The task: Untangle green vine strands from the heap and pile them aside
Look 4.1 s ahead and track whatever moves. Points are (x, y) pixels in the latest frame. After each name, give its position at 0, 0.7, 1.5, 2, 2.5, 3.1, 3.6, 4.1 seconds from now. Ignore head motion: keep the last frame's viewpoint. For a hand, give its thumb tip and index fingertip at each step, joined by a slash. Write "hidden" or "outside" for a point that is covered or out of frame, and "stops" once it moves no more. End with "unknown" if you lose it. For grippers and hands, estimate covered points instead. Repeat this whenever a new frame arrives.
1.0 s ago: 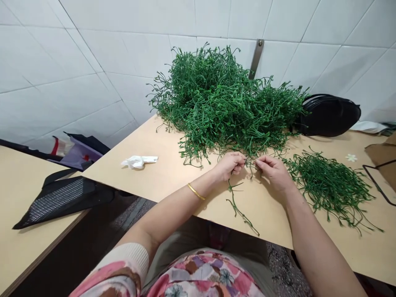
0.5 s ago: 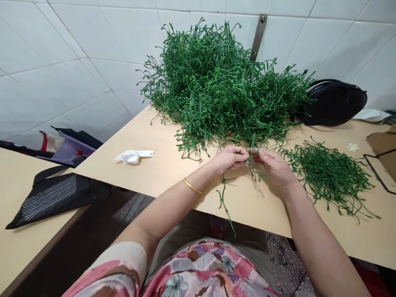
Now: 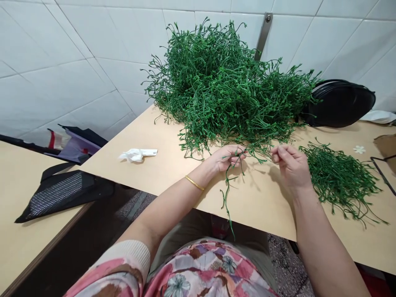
left hand: (245, 153)/(243, 152) (252, 159)/(249, 159) (253, 155)/(249, 156) (255, 162)/(250, 163) (249, 163)/(248, 160) (252, 159)/(249, 160) (250, 158)/(252, 161) (250, 162)/(252, 164)
right hand: (276, 149)/(271, 153) (254, 158)/(257, 169) (256, 155)/(250, 164) (252, 166)/(251, 163) unknown

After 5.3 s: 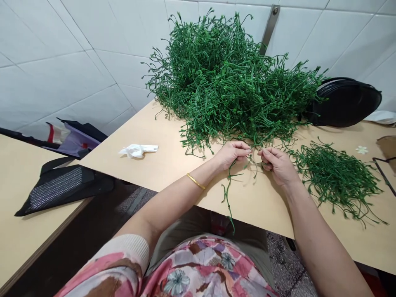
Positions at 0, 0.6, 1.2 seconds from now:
right hand: (262, 150)/(261, 156) (250, 161)/(250, 161) (250, 156)/(249, 162)

